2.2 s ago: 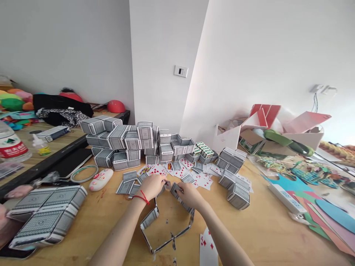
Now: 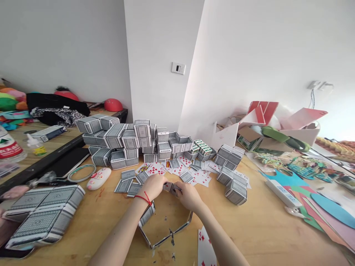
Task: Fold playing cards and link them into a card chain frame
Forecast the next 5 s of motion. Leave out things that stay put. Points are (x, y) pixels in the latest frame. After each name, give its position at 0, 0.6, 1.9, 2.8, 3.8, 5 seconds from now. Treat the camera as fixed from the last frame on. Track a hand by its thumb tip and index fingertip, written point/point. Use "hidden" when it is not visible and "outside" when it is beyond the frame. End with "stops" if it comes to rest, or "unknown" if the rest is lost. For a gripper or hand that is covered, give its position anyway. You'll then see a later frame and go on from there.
heart-shaped chain of folded cards: (165, 216) (165, 216) (164, 218) (165, 217) (169, 207) (170, 192)
left hand: (165, 185)/(168, 189) (165, 186)/(168, 190) (164, 186)/(165, 191) (163, 187)/(164, 193) (154, 194)/(158, 198) (155, 180)/(159, 178)
right hand: (178, 190)/(175, 192) (175, 194)/(175, 191) (176, 191)/(176, 194) (175, 192)/(175, 192) (198, 205)/(184, 193) (159, 221)/(159, 219)

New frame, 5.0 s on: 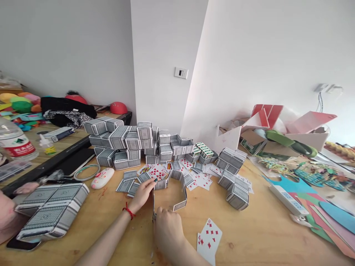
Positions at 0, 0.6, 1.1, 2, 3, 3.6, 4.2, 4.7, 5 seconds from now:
left hand: (156, 181)/(160, 179) (153, 181)/(160, 183) (145, 184)/(153, 176) (166, 216)/(167, 207) (165, 208)/(167, 209) (159, 201)/(162, 203) (160, 202)/(162, 205) stops
right hand: (159, 222)/(159, 220) (161, 209)/(158, 203) (181, 193)/(173, 193) (178, 226)/(172, 231) (188, 204)/(183, 208) (183, 199)/(179, 203) (182, 207)/(178, 210) (181, 211)/(174, 201) (184, 208)/(176, 207)

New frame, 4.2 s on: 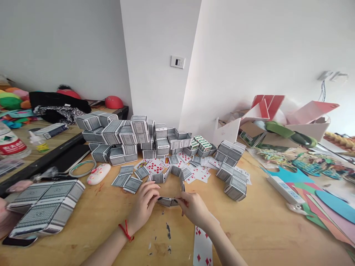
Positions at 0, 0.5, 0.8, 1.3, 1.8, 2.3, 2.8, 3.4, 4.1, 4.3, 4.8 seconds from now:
left hand: (157, 196)/(159, 199) (157, 197)/(159, 198) (159, 198)/(160, 199) (159, 198)/(161, 199) (158, 197)/(163, 198) (161, 202)/(158, 187) (169, 208)/(156, 181) (167, 208)/(163, 201) (167, 208)/(156, 182) (168, 209)/(158, 182) (164, 202)/(155, 177)
right hand: (179, 200)/(175, 204) (178, 205)/(171, 195) (181, 201)/(173, 200) (178, 198)/(171, 201) (177, 198)/(170, 203) (176, 198)/(175, 184) (180, 185)/(182, 172) (180, 187)/(176, 179) (188, 180)/(186, 173) (187, 168)/(180, 165) (179, 175)/(175, 173)

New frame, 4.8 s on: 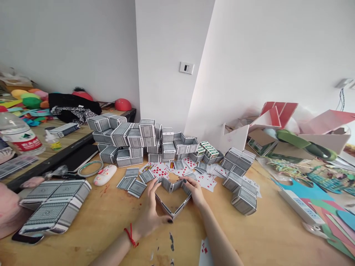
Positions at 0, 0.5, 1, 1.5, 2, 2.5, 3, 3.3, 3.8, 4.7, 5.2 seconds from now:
four of diamonds playing card: (205, 254) (205, 254) (205, 254) (205, 254) (205, 254) (205, 254) (205, 239) (201, 207) (204, 204) (205, 205) (206, 185)
ten of diamonds playing card: (217, 237) (217, 237) (217, 237) (217, 237) (217, 237) (217, 237) (220, 225) hidden hidden (205, 218) (209, 203)
folded gray-backed card: (137, 188) (137, 188) (137, 188) (137, 188) (137, 188) (137, 188) (137, 188) (137, 188) (138, 189) (140, 191) (152, 173)
left hand: (169, 209)/(160, 182) (169, 186)/(172, 187) (171, 182)/(173, 184) (158, 176)/(168, 174) (165, 181)/(171, 181) (164, 180)/(170, 178) (143, 168)/(147, 168) (139, 167)/(141, 164) (154, 176)/(150, 171) (141, 187)/(143, 179) (150, 171)/(149, 173)
right hand: (185, 182)/(181, 179) (180, 188)/(180, 183) (179, 183)/(181, 181) (189, 181)/(181, 177) (189, 182)/(180, 180) (204, 174)/(199, 171) (195, 228)/(204, 208) (201, 194)/(200, 188) (201, 206)/(206, 192) (204, 209)/(210, 196) (211, 185)/(211, 189)

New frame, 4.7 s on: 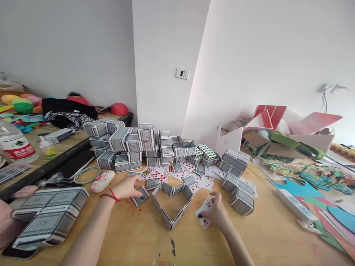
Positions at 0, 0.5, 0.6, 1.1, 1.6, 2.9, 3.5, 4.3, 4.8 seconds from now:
four of diamonds playing card: (206, 208) (206, 188) (204, 179) (185, 170) (180, 174) (181, 172) (176, 176) stops
ten of diamonds playing card: (205, 221) (209, 205) stops
folded gray-backed card: (140, 196) (153, 177) (160, 173) (164, 170) (166, 173) (166, 171) (166, 174) (167, 174) (170, 175)
left hand: (141, 193)/(142, 184) (150, 176)/(149, 178) (155, 174)/(156, 174) (163, 170)/(164, 166) (165, 171)/(165, 167) (164, 170)/(164, 167) (166, 171)/(166, 168) (165, 172)/(166, 168) (172, 176)/(171, 169)
right hand: (204, 212)/(210, 199) (210, 188)/(211, 191) (206, 181)/(207, 184) (187, 173)/(188, 175) (184, 175)/(184, 176) (185, 175)/(186, 168) (183, 177)/(183, 172) (182, 178)/(182, 174) (179, 178)/(179, 177)

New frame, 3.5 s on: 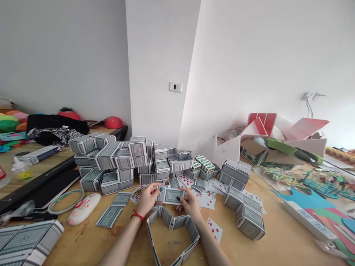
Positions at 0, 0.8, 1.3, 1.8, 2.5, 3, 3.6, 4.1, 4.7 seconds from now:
four of diamonds playing card: (173, 197) (176, 196) (175, 198) (174, 198) (167, 190) (167, 190) (166, 189) (169, 195) (170, 197)
left hand: (162, 190)/(162, 185) (161, 190)/(162, 186) (168, 195)/(167, 186) (168, 200)/(170, 188) (164, 195)/(165, 184) (164, 195)/(165, 184) (163, 194)/(163, 184) (167, 197)/(168, 189) (170, 200)/(170, 191)
right hand: (181, 195)/(181, 188) (181, 196)/(181, 191) (177, 197)/(177, 195) (175, 197)/(177, 200) (183, 203)/(187, 190) (184, 200)/(189, 192) (185, 196)/(188, 189) (186, 193)/(186, 190) (182, 194)/(181, 191)

